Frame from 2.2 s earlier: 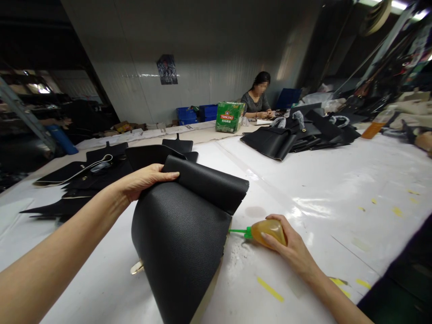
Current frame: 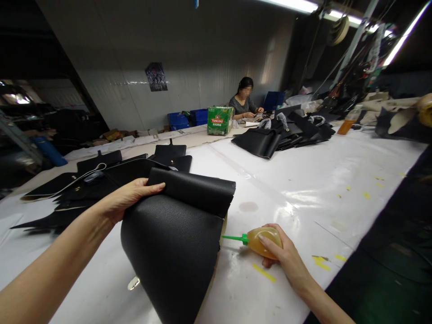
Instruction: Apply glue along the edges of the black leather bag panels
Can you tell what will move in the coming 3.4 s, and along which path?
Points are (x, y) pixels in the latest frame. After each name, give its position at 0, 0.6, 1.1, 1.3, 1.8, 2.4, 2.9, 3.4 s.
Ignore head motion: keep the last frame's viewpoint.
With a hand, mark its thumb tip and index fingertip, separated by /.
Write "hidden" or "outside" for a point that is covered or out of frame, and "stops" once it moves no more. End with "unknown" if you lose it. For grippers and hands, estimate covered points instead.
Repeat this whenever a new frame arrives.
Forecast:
black leather bag body: (175, 238) (172, 243) (171, 245) (169, 246) (168, 248) (167, 252) (163, 259) (159, 275)
amber glue bottle with green nozzle: (263, 241) (256, 258) (256, 265) (256, 267) (253, 280) (256, 269) (253, 279) (248, 302)
left hand: (168, 185)/(168, 186) (164, 187)/(164, 188) (161, 189)/(164, 188) (161, 190)/(163, 189) (160, 190)/(163, 190) (158, 192)/(161, 193) (154, 198)/(156, 201) (145, 212)/(143, 213)
right hand: (261, 232)/(263, 231) (253, 253)/(257, 243) (252, 257)/(257, 247) (252, 263)/(258, 252) (250, 274)/(253, 260) (252, 269)/(257, 254) (249, 277)/(254, 262) (244, 295)/(248, 279)

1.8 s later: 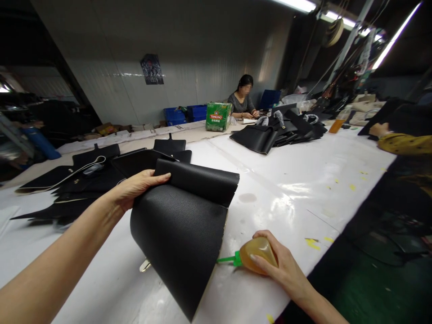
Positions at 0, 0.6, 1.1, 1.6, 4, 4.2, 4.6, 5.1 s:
black leather bag body: (182, 229) (181, 231) (179, 238) (176, 251) (155, 274) (152, 281) (153, 279) (153, 282)
amber glue bottle with green nozzle: (257, 256) (259, 247) (257, 255) (254, 272) (263, 291) (261, 308) (259, 282) (258, 282)
left hand: (173, 177)/(174, 178) (172, 179)/(173, 181) (169, 184)/(169, 187) (161, 196)/(157, 198) (116, 261)/(120, 257) (116, 267)/(118, 262) (118, 267)/(123, 258) (119, 264)/(125, 256)
right hand: (254, 250)/(256, 239) (256, 247)/(260, 235) (253, 253)/(257, 241) (250, 267)/(252, 255) (258, 288)/(260, 269) (256, 300)/(257, 277) (256, 277)/(259, 261) (253, 288)/(258, 269)

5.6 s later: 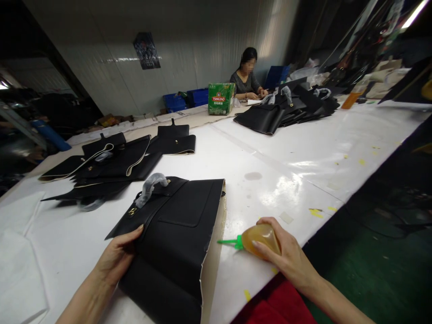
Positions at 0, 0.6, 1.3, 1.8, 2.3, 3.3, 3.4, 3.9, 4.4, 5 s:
black leather bag body: (172, 245) (174, 242) (175, 245) (176, 244) (175, 243) (169, 232) (169, 229) (168, 225) stops
amber glue bottle with green nozzle: (259, 241) (260, 250) (257, 260) (257, 260) (253, 266) (334, 201) (326, 200) (301, 206) (307, 209) (307, 209)
left hand: (143, 229)/(146, 222) (145, 226)/(148, 220) (146, 227)/(150, 220) (148, 223)/(150, 217) (148, 223)/(151, 216) (133, 209)/(140, 197) (132, 208)/(139, 196) (130, 201)/(136, 194) (131, 200)/(137, 192) (132, 199)/(140, 190)
right hand: (256, 241)/(259, 228) (257, 248)/(259, 233) (255, 255)/(257, 240) (255, 260)/(257, 243) (250, 263)/(251, 246) (338, 205)/(337, 191) (332, 200)/(329, 193) (292, 207)/(297, 192) (237, 300)/(220, 268) (261, 224)/(255, 212)

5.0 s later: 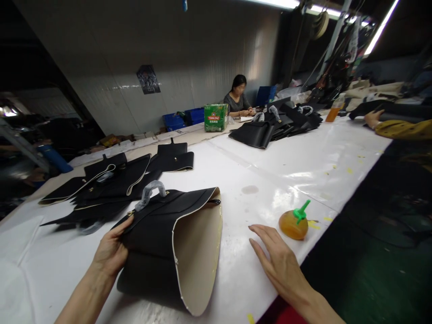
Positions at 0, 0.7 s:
black leather bag body: (169, 245) (170, 196)
left hand: (134, 221)/(141, 211) (152, 204)/(151, 197)
right hand: (257, 239)/(251, 228) (266, 221)/(264, 213)

